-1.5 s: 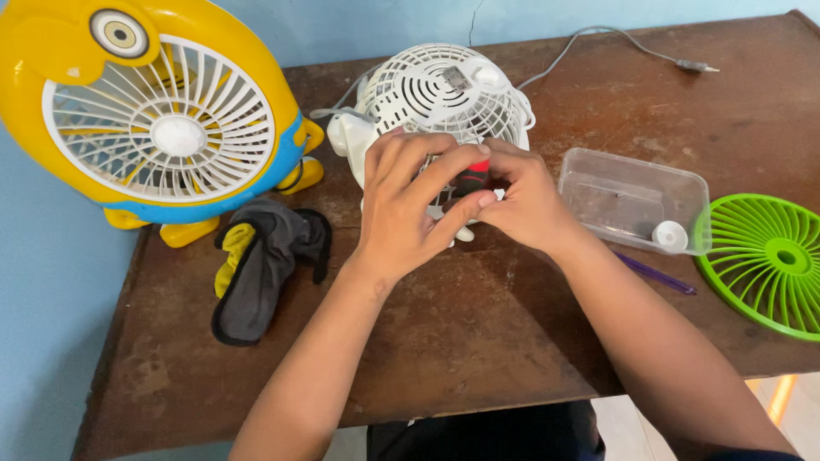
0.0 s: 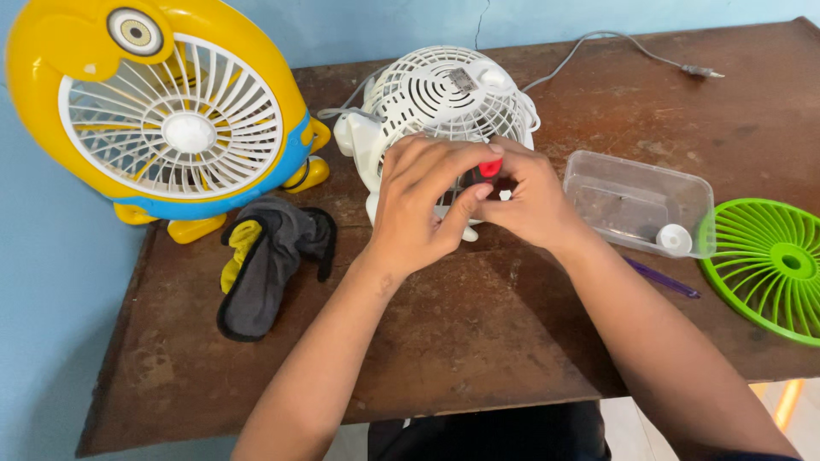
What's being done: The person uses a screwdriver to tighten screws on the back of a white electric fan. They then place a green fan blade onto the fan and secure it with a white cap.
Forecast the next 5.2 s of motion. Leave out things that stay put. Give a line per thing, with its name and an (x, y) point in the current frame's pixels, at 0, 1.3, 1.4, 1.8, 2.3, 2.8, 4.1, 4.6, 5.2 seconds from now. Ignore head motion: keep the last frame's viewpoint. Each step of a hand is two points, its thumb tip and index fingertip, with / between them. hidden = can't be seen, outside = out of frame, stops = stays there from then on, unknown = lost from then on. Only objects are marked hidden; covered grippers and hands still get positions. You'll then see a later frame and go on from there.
red and black screwdriver: (484, 175) (477, 171) (477, 173) (477, 170) (468, 172) (491, 176) (484, 174) (474, 179) (478, 173)
left hand: (487, 190)/(488, 154) (484, 188)/(479, 150) (478, 189)/(482, 154) (479, 184)/(483, 151) (469, 186)/(471, 154) (491, 193)/(498, 156) (490, 194)/(489, 154) (493, 199)/(483, 153) (470, 178)/(487, 141)
right hand: (471, 205)/(478, 182) (464, 194)/(468, 167) (459, 201)/(466, 173) (462, 201)/(468, 174) (470, 206)/(467, 182) (472, 210)/(475, 183) (475, 203)/(480, 178) (467, 203)/(467, 157) (465, 202)/(474, 177)

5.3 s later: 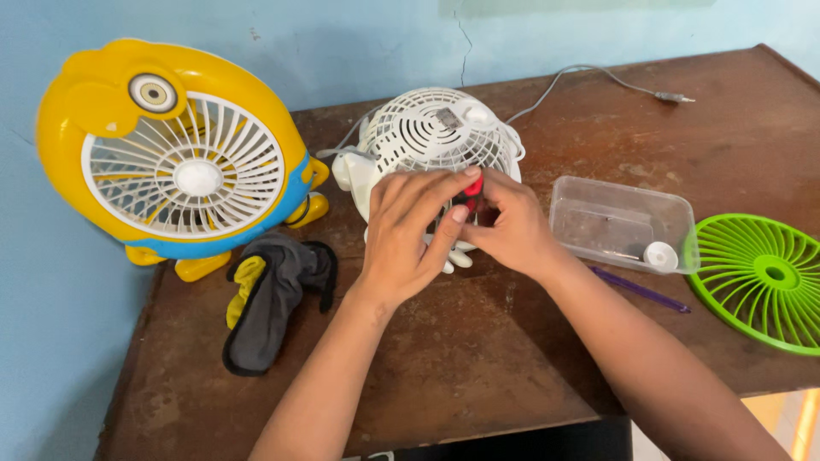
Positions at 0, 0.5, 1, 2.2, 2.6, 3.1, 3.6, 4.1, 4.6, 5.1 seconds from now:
red and black screwdriver: (470, 196) (460, 199) (455, 203) (459, 204) (457, 207) (463, 212) (458, 210) (459, 199) (463, 207) (461, 209)
left hand: (460, 211)/(471, 175) (467, 215)/(462, 179) (466, 214)/(459, 181) (459, 214)/(466, 182) (467, 219)/(469, 183) (472, 226)/(464, 189) (473, 224)/(462, 186) (456, 214)/(461, 179) (459, 217)/(470, 182) (453, 209)/(467, 183)
right hand: (453, 224)/(462, 196) (456, 232)/(457, 222) (459, 232)/(455, 203) (459, 235)/(459, 229) (465, 232)/(451, 206) (454, 231)/(460, 208) (456, 229)/(457, 200) (449, 229)/(448, 205) (447, 228)/(455, 211) (459, 236)/(462, 227)

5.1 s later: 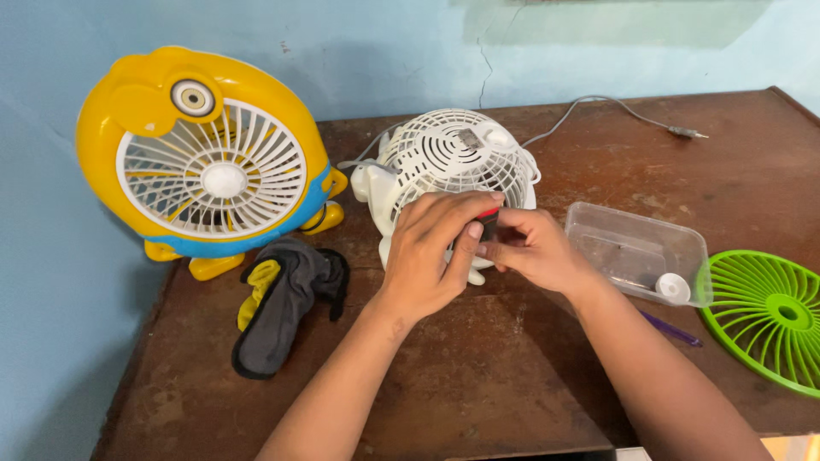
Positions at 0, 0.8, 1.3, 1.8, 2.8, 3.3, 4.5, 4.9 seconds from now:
left hand: (480, 223)/(495, 198) (489, 240)/(487, 203) (496, 246)/(496, 206) (500, 253)/(500, 208) (479, 231)/(489, 203) stops
right hand: (479, 249)/(481, 241) (472, 251)/(476, 226) (477, 249)/(479, 221) (484, 249)/(482, 223) (476, 243)/(476, 228) (473, 247)/(476, 240) (476, 246)/(472, 226) (475, 254)/(468, 231)

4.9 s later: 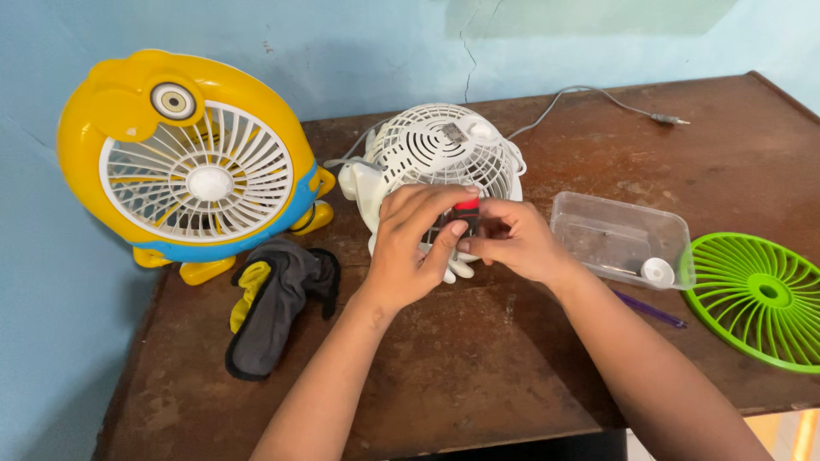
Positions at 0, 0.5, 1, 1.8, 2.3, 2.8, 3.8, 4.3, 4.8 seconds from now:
red and black screwdriver: (465, 215) (465, 211) (470, 217) (467, 214) (473, 213) (465, 208) (465, 210) (487, 198) (520, 255)
left hand: (464, 226)/(471, 197) (470, 224)/(470, 192) (479, 234)/(477, 193) (480, 236)/(474, 190) (470, 220)/(482, 182) (463, 221)/(475, 180) (478, 230)/(464, 186) (463, 220)/(467, 194) (477, 216)/(500, 218)
right hand: (464, 249)/(457, 227) (464, 239)/(454, 218) (473, 243)/(461, 219) (466, 242)/(461, 216) (464, 235)/(465, 214) (464, 239)/(462, 229) (464, 243)/(458, 220) (468, 230)/(473, 220) (520, 265)/(509, 245)

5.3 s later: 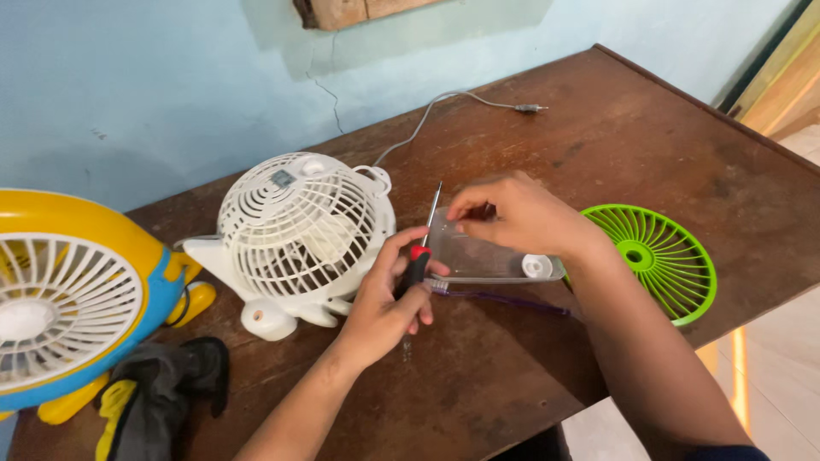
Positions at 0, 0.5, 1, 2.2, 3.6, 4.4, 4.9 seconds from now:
red and black screwdriver: (418, 262) (416, 251) (413, 271) (406, 268) (120, 354) (100, 339) (164, 330)
white electric fan: (302, 239) (302, 239) (302, 239) (302, 239) (288, 240) (281, 245) (271, 248)
small dark screw: hidden hidden (467, 201) (461, 202) (205, 296) (200, 389) (224, 386)
left hand: (423, 290)/(422, 233) (423, 259)/(422, 231) (427, 270)/(424, 244) (421, 269)/(423, 240) (138, 364)/(96, 350) (118, 343)/(56, 300) (186, 330)/(122, 282)
right hand: (462, 228)/(447, 213) (485, 222)/(481, 217) (476, 198)/(475, 195) (472, 202)/(463, 195) (303, 307)/(296, 299) (342, 338)/(329, 314) (349, 331)/(332, 309)

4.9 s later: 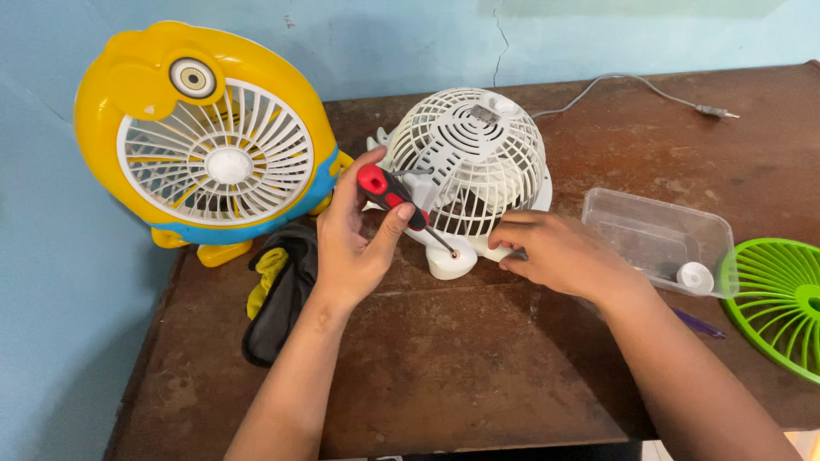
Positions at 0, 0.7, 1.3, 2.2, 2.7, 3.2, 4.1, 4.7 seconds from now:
red and black screwdriver: (396, 200) (459, 195) (506, 187) (509, 187) stops
left hand: (411, 206)/(382, 150) (462, 219)/(456, 158) (496, 199)/(523, 157) (527, 208)/(521, 158) (513, 196)/(525, 156) (533, 196)/(539, 158) (514, 192)/(525, 155) (520, 204)/(525, 155)
right hand: (505, 268)/(493, 245) (509, 263)/(496, 238) (508, 225)/(498, 208) (503, 218)/(504, 194) (507, 217)/(496, 198) (499, 221)/(501, 189) (507, 216)/(501, 193) (506, 219)/(497, 193)

